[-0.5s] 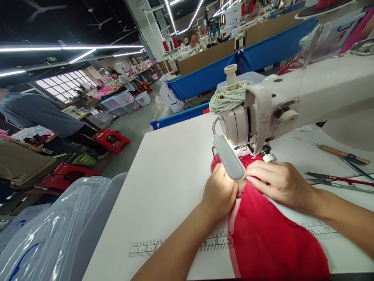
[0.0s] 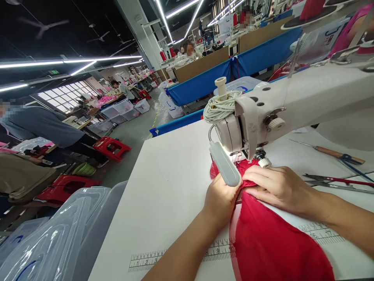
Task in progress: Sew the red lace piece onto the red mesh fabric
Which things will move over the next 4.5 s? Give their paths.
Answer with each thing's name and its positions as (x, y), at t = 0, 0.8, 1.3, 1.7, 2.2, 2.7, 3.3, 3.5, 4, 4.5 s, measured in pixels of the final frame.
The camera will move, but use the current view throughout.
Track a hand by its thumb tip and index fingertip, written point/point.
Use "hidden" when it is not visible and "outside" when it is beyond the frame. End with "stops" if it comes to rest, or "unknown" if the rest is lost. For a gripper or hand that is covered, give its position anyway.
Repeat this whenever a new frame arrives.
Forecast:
red mesh fabric with lace: (270, 230) (276, 236) (275, 235) (274, 232) (272, 232) (273, 230) (272, 228) stops
left hand: (237, 182)/(241, 192) (289, 232)/(251, 189) (285, 225)/(248, 185) (276, 214)/(245, 177) (282, 221)/(243, 177) (289, 227)/(249, 178) (284, 219)/(248, 175) (281, 216)/(248, 174) (276, 212)/(244, 173) (271, 210)/(243, 173)
right hand: (251, 183)/(247, 185) (260, 180)/(260, 189) (259, 177)/(261, 186) (258, 174)/(257, 181) (258, 172)/(254, 178) (257, 179)/(247, 184) (257, 179)/(249, 186) (257, 176)/(250, 185) (254, 175)/(251, 184) (254, 174)/(249, 183)

